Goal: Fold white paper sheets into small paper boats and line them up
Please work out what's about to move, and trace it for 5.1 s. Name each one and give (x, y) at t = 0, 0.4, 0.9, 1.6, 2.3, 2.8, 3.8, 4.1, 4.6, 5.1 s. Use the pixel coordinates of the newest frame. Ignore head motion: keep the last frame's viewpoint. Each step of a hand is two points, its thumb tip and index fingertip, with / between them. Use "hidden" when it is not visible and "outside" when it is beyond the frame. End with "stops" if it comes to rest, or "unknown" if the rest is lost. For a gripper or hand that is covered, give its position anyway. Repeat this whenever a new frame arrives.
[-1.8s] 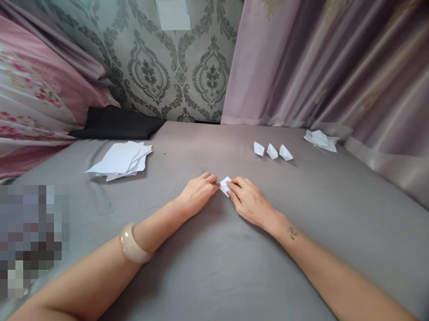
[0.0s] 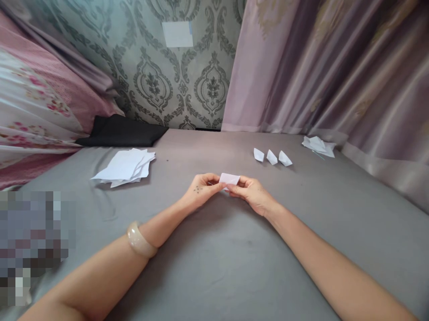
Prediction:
small folded white paper: (229, 180) (227, 185) (226, 189) (225, 188) (225, 188) (226, 189) (223, 188) (222, 188) (226, 188) (225, 182)
left hand: (228, 184)/(227, 184) (223, 187)/(222, 188) (222, 193)/(221, 196) (218, 188)/(216, 194) (218, 188)/(214, 194) (218, 188)/(225, 188) (210, 198)/(212, 203) (217, 190)/(215, 195) (221, 191)/(220, 188) (226, 185)/(224, 185)
right hand: (227, 186)/(226, 181) (234, 185)/(229, 188) (232, 194)/(229, 197) (232, 188)/(233, 194) (231, 189)/(234, 196) (233, 189)/(237, 193) (226, 200)/(223, 194) (225, 187)/(228, 196) (225, 190)/(224, 185) (227, 185)/(228, 184)

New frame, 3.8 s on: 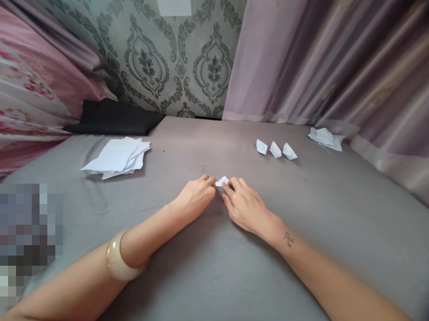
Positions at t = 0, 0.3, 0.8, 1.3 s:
left hand: (208, 192)/(211, 197) (216, 184)/(214, 189) (220, 185)/(219, 181) (226, 180)/(224, 180)
right hand: (225, 195)/(222, 188) (224, 181)/(227, 190) (225, 184)/(224, 179) (227, 180)/(228, 179)

